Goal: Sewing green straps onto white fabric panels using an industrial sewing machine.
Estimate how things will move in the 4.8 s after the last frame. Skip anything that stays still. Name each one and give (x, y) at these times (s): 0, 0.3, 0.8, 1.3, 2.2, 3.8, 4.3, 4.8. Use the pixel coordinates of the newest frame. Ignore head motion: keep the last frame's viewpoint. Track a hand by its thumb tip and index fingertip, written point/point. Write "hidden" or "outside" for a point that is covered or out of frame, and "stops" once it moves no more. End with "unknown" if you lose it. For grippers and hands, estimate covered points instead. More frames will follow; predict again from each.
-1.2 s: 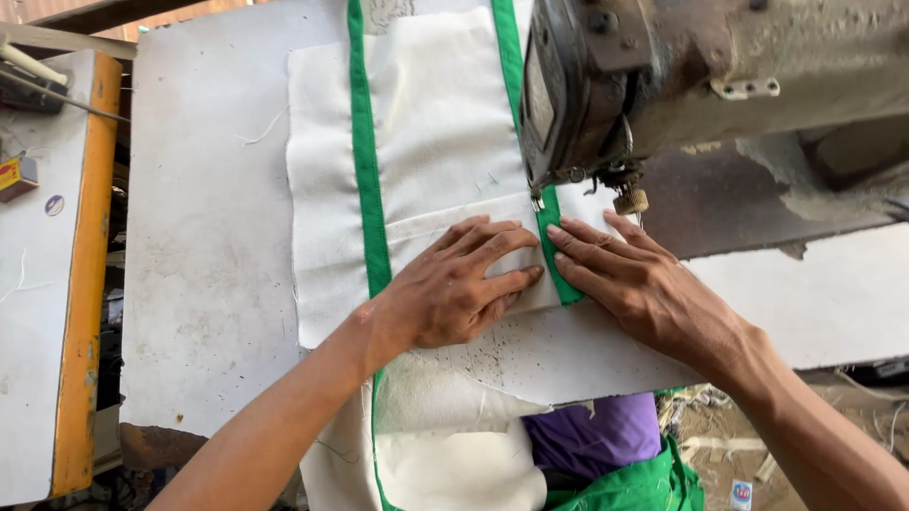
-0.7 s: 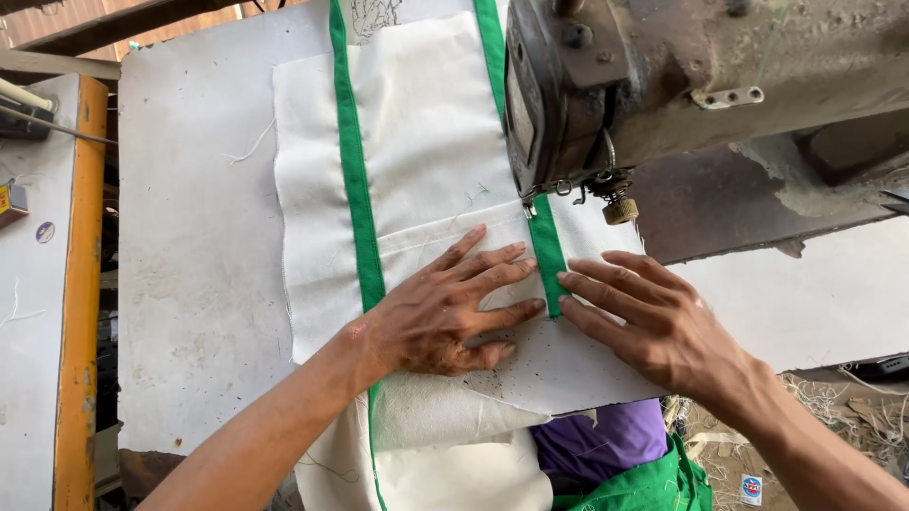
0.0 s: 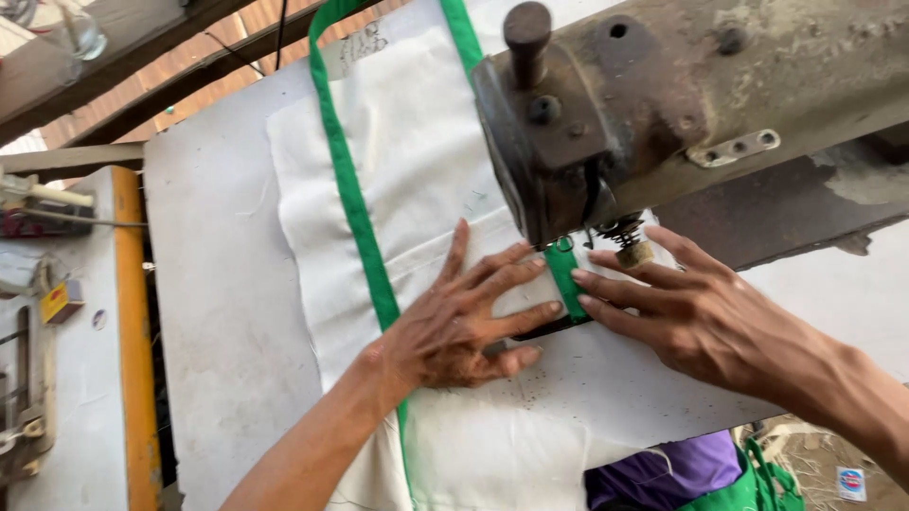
white fabric panel with two green stripes: (419, 196) (421, 142) (414, 165) stops
white fabric panel with pocket: (476, 440) (476, 440) (476, 440) (544, 419) (483, 396) stops
green fabric strap: (403, 447) (403, 447) (403, 447) (403, 447) outside outside outside outside
left hand: (533, 352)/(561, 308) (504, 282)/(536, 250) (272, 471)/(265, 452) (332, 489)/(316, 473) outside outside outside unknown
right hand: (646, 320)/(585, 298) (630, 248)/(595, 250) (633, 472)/(630, 396) (737, 463)/(725, 491) outside unknown

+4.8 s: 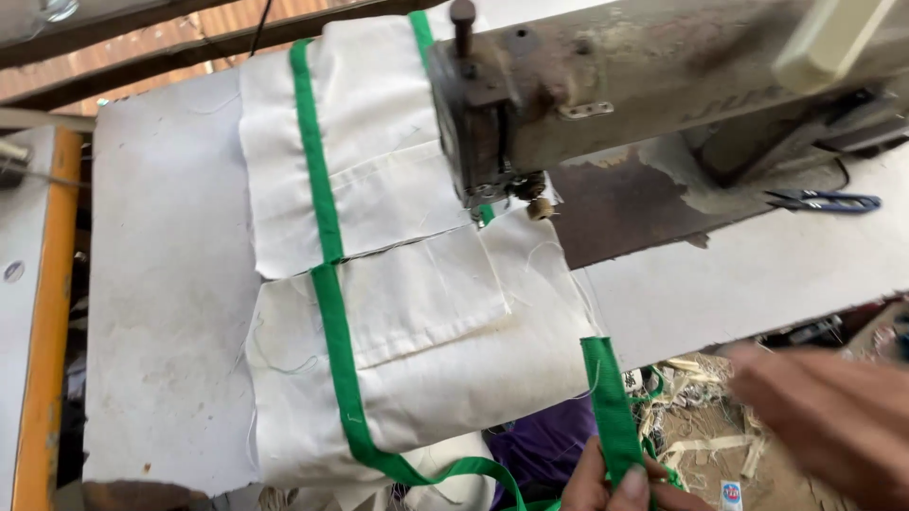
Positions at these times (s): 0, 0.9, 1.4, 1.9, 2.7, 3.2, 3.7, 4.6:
green fabric strap: (486, 469) (571, 370) (560, 361) (413, 383) (486, 314) (448, 280) (469, 261) (475, 287)
right hand: (769, 443)/(736, 344) (562, 386)/(561, 341) (570, 369)/(554, 326) (475, 341)/(437, 299) (517, 334)/(516, 297) (504, 270)/(484, 251) (515, 262)/(488, 243) (513, 276)/(489, 254)

